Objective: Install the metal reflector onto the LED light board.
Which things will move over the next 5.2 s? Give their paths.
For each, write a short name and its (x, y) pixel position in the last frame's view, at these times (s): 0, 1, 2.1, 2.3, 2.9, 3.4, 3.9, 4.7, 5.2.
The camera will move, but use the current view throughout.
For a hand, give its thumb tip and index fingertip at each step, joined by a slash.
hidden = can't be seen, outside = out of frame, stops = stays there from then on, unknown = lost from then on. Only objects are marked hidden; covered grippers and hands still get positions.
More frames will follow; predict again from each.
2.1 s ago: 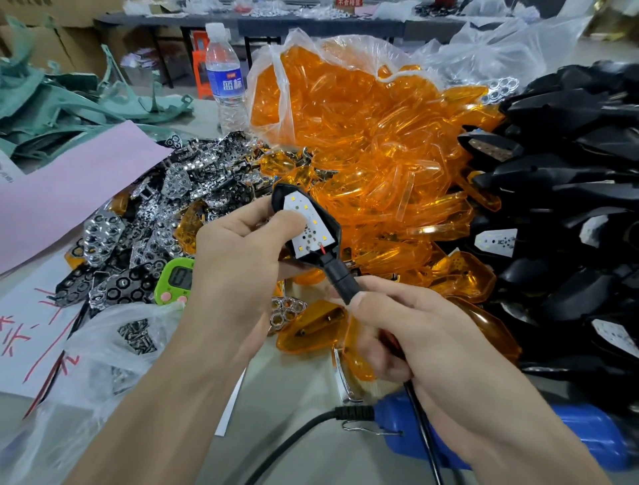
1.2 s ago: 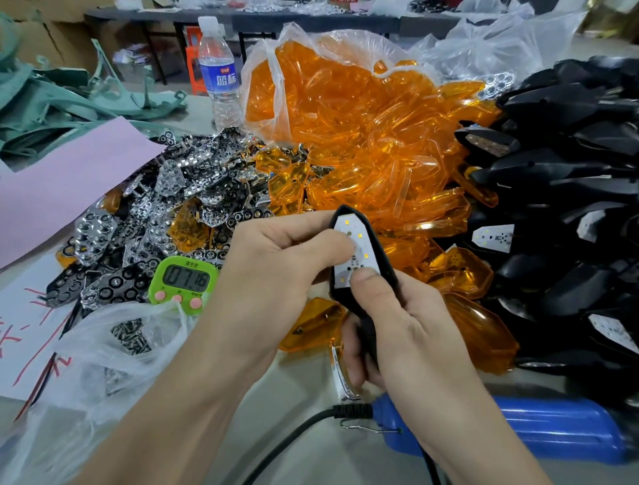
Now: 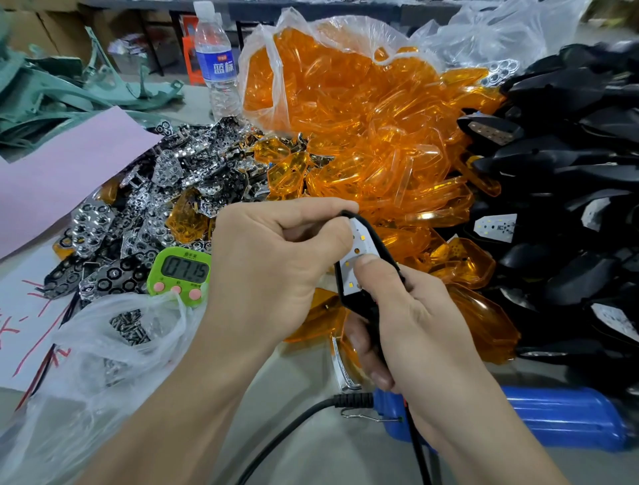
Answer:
black lamp housing with white LED board and cable: (363, 260) (360, 266) (319, 238) (320, 231) (326, 220) (343, 231) (346, 230) (311, 221) (305, 213)
left hand: (340, 219)/(359, 200) (342, 229)/(363, 214) (294, 204)/(307, 193) (292, 197)/(304, 179) (304, 191)/(314, 174) (323, 205)/(332, 185) (327, 205)/(339, 188) (298, 197)/(298, 174) (288, 191)/(291, 171)
right hand: (358, 254)/(358, 315) (356, 262)/(342, 307) (339, 281)/(308, 300) (346, 283)/(315, 297) (350, 283)/(313, 298) (358, 281)/(334, 315) (339, 273)/(346, 321) (348, 327)/(322, 293) (341, 301)/(318, 301)

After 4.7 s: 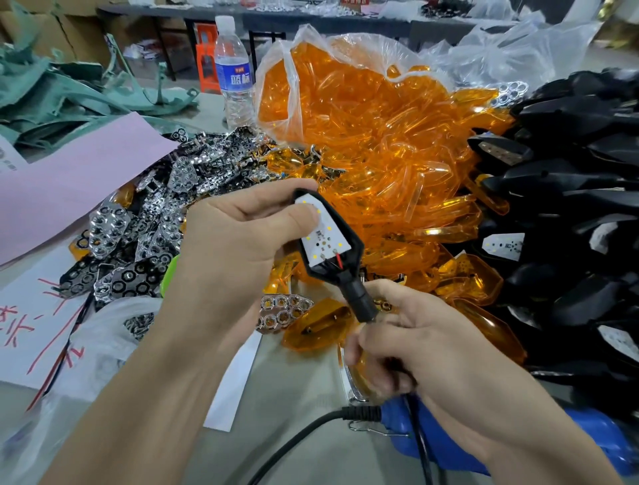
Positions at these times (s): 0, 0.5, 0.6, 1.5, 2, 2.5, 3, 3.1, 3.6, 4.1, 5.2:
black lamp housing with white LED board and cable: (326, 234) (320, 226) (321, 226) (340, 208) (334, 198) (340, 206) (341, 209) (339, 211) (345, 215) (379, 243) (384, 269)
left hand: (315, 210)/(315, 188) (305, 204)/(307, 185) (305, 201)/(307, 182) (269, 182)/(305, 179) (345, 217)/(353, 162) (342, 214)/(354, 186) (345, 212)/(361, 193) (337, 201)/(358, 196) (346, 212)/(368, 200) (385, 248)/(405, 243) (360, 226)/(391, 228)
right hand: (358, 339)/(335, 305) (353, 314)/(330, 313) (355, 315)/(327, 311) (378, 283)/(339, 299) (335, 273)/(316, 299) (340, 292)/(321, 336) (335, 285)/(321, 330) (342, 294)/(322, 335) (320, 292)/(318, 333) (388, 248)/(352, 264) (373, 267)/(363, 298)

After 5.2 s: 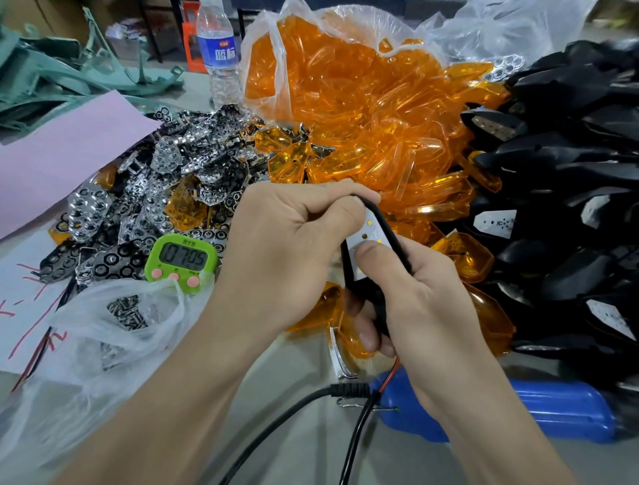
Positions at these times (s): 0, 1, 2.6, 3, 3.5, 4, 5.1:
black lamp housing with white LED board and cable: (372, 245) (376, 246) (389, 241) (396, 275) (398, 276) (395, 281) (394, 295)
chrome multi-hole reflector: (289, 278) (289, 278) (344, 236) (380, 247) (383, 239) stops
left hand: (347, 200)/(379, 202) (315, 184)/(326, 169) (354, 254)/(357, 243) (411, 257)/(378, 252) (387, 243)/(364, 225) (388, 245)/(367, 188) (369, 226)/(390, 161)
right hand: (361, 242)/(350, 275) (367, 249)/(348, 278) (385, 221)/(362, 282) (432, 221)/(347, 280) (438, 214)/(351, 282) (421, 218)/(351, 263) (399, 224)/(360, 269)

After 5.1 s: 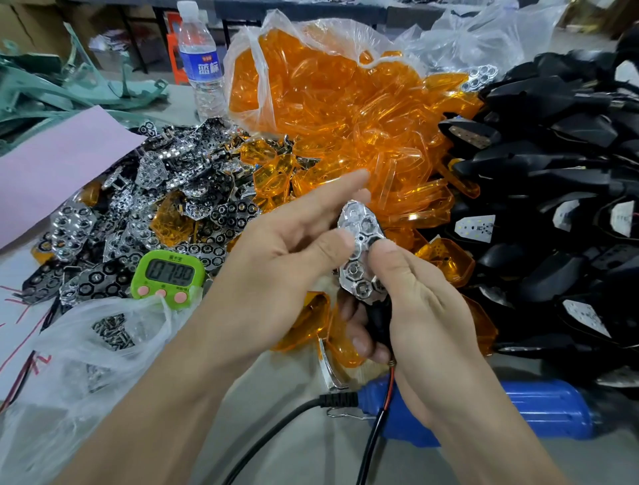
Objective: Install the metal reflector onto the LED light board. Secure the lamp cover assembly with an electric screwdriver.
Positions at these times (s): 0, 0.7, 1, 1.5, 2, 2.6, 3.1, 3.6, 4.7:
black lamp housing with white LED board and cable: (375, 305) (371, 297) (359, 304) (328, 262) (283, 246) (297, 241) (335, 247) (329, 227) (382, 201)
chrome multi-hole reflector: (360, 251) (350, 264) (341, 264) (307, 229) (259, 208) (266, 205) (312, 225) (307, 213) (238, 354)
left hand: (349, 238)/(367, 175) (352, 235)/(367, 230) (336, 230)/(356, 227) (300, 211)/(316, 191) (258, 209)/(275, 171) (265, 203)/(269, 166) (315, 216)/(298, 175) (319, 226)/(287, 173) (382, 209)/(406, 196)
right hand: (377, 236)/(342, 281) (357, 241)/(334, 283) (341, 249)/(322, 285) (330, 302)/(314, 259) (302, 343)/(290, 340) (330, 283)/(326, 282) (341, 273)/(331, 295) (336, 273)/(334, 271) (364, 298)/(354, 322)

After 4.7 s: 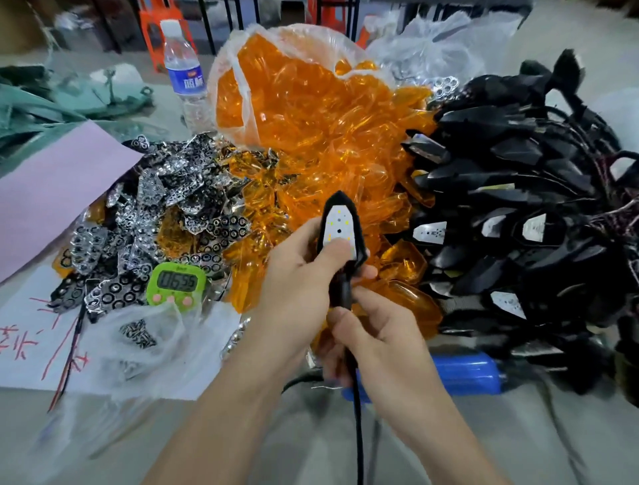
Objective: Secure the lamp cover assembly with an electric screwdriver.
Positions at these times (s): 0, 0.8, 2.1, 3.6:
black lamp housing with white LED board and cable: (341, 232) (349, 243) (343, 276) (185, 288)
left hand: (342, 237)/(359, 228) (363, 262)/(375, 252) (356, 300)/(369, 278) (193, 282)/(209, 295)
right hand: (331, 303)/(322, 323) (354, 196)/(337, 205) (348, 229)/(330, 231) (232, 340)/(221, 302)

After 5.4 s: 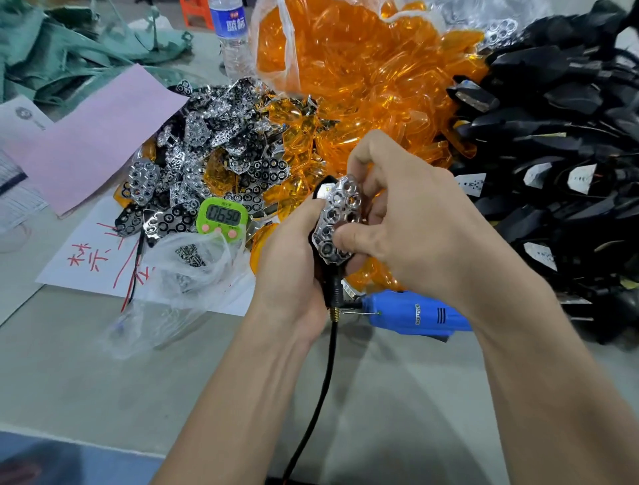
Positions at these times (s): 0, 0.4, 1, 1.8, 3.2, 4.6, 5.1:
black lamp housing with white LED board and cable: (324, 235) (342, 264) (351, 254) (366, 238) (359, 195) (364, 201) (355, 206)
chrome multi-hole reflector: (337, 220) (342, 217) (348, 197) (359, 203) (281, 185) hidden hidden
left hand: (332, 199)/(358, 203) (355, 238)/(369, 212) (357, 196)/(379, 180) (360, 202)/(383, 186) (256, 157)/(249, 133) (347, 150)/(382, 171) (341, 184)/(372, 179)

